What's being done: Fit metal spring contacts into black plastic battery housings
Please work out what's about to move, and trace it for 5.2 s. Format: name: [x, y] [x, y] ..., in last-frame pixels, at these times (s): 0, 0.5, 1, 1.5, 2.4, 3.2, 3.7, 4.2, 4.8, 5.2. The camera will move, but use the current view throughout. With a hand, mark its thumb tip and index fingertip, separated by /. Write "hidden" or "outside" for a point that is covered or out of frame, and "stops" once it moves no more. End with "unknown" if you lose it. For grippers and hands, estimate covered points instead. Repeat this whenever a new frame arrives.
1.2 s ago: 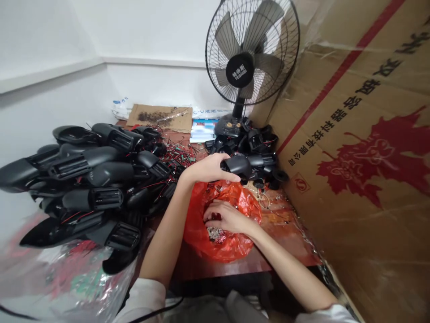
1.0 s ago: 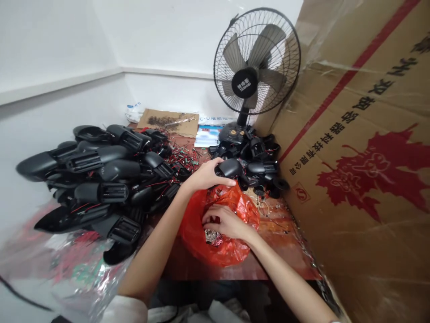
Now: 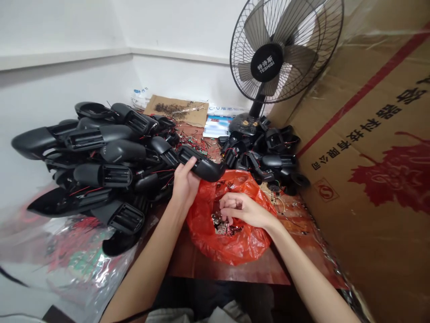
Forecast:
black plastic battery housing: [201, 164] [213, 184] [216, 184] [220, 186] [232, 200] stops
small metal spring contact: hidden [225, 204] [229, 193] [229, 184] [238, 179] [242, 181] [241, 181] [241, 181] [235, 178] [237, 178]
left hand: [199, 157]/[197, 158] [219, 169]/[218, 170] [223, 171]/[221, 173] [231, 180]/[225, 173] [242, 193]/[241, 185] [242, 193]/[240, 189] [243, 193]/[242, 187] [244, 193]/[244, 186] [239, 185]/[239, 186] [237, 179]/[237, 183]
right hand: [220, 213]/[222, 213] [222, 209]/[228, 205] [226, 199]/[229, 192] [234, 187]/[231, 187] [244, 186]/[239, 179] [247, 185]/[244, 183] [246, 186]/[242, 184] [246, 187]/[241, 185] [244, 190]/[235, 180] [242, 186]/[239, 172]

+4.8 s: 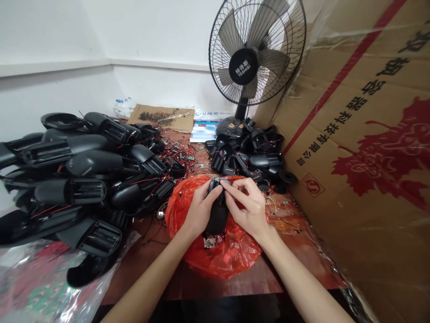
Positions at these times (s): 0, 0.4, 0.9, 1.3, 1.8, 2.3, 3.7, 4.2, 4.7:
black plastic battery housing: [217, 206] [217, 205] [219, 207] [219, 208] [220, 208] [222, 209] [225, 213] [226, 214] [225, 198]
left hand: [224, 187]/[225, 188] [222, 181]/[224, 186] [226, 185]/[232, 189] [226, 184]/[233, 188] [228, 185]/[234, 190] [230, 187]/[235, 197] [240, 204]/[239, 194] [241, 206]/[241, 197] [219, 186]/[215, 176]
right hand: [230, 192]/[219, 183] [228, 188]/[223, 174] [230, 186]/[229, 184] [229, 187]/[230, 185] [229, 186]/[225, 183] [238, 189]/[225, 186] [231, 189]/[222, 188] [231, 191]/[225, 190] [234, 180]/[232, 183]

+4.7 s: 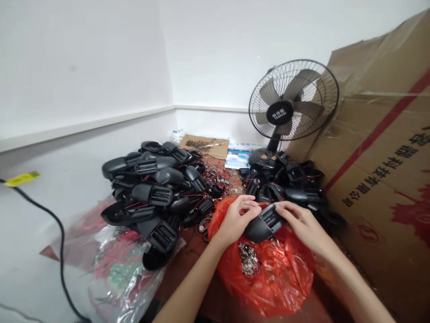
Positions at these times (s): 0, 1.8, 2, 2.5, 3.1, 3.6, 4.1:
black plastic battery housing: [264, 223] [136, 156] stops
black plastic battery housing: hidden hidden hidden hidden [259, 182] [259, 171] [268, 196]
left hand: [262, 209]/[256, 200] [241, 194]/[242, 194] [240, 197]/[240, 194] [242, 199]/[243, 198] [268, 176]/[262, 170] [254, 159]/[259, 156] [259, 182]/[263, 179]
right hand: [276, 206]/[272, 209] [220, 167]/[216, 169] [257, 203]/[255, 209] [246, 241]/[247, 236] [242, 240]/[242, 241] [272, 207]/[271, 203] [271, 205]/[264, 205]

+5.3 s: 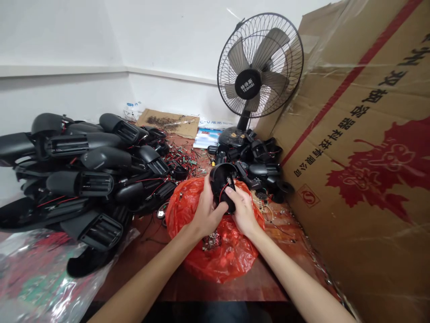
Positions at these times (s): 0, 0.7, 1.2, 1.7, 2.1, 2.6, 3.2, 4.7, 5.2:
black plastic battery housing: [223, 186] [203, 173] [212, 183] [203, 180] [204, 179] [209, 176] [211, 172] hidden [206, 210]
small metal spring contact: hidden hidden hidden hidden hidden hidden [228, 181] [219, 191] [225, 184]
left hand: [227, 200]/[219, 173] [204, 168]/[203, 170] [206, 168]/[218, 174] [194, 166]/[210, 166] [191, 165]/[215, 171] [221, 190]/[212, 174] [217, 186]/[201, 165] unknown
right hand: [225, 188]/[219, 191] [214, 196]/[213, 189] [216, 195]/[218, 210] [203, 233]/[203, 229] [210, 230]/[203, 228] [211, 219]/[204, 219] [230, 185]/[229, 178] [220, 195]/[219, 188] [228, 186]/[228, 185]

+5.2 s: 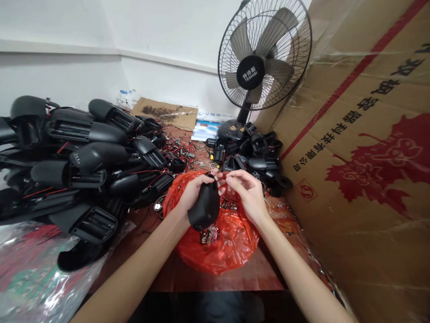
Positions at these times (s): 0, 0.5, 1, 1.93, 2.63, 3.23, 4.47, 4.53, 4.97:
black plastic battery housing: [205, 204] [215, 204] [216, 204] [216, 206] [216, 204] [219, 206] stops
left hand: [217, 180]/[221, 175] [224, 189]/[227, 171] [223, 188]/[225, 170] [227, 186]/[226, 172] [225, 176]/[224, 169] [229, 180]/[227, 170] [230, 184]/[230, 174] [231, 185]/[231, 174] [234, 199]/[229, 171]

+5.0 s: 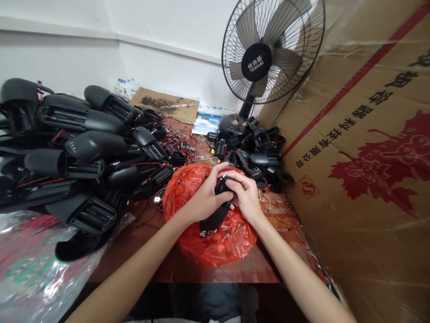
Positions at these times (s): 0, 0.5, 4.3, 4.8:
black plastic battery housing: [218, 203] [219, 205] [21, 52] [51, 78]
left hand: [235, 194]/[230, 165] [234, 195]/[232, 166] [10, 20]/outside [67, 68]/[44, 70]

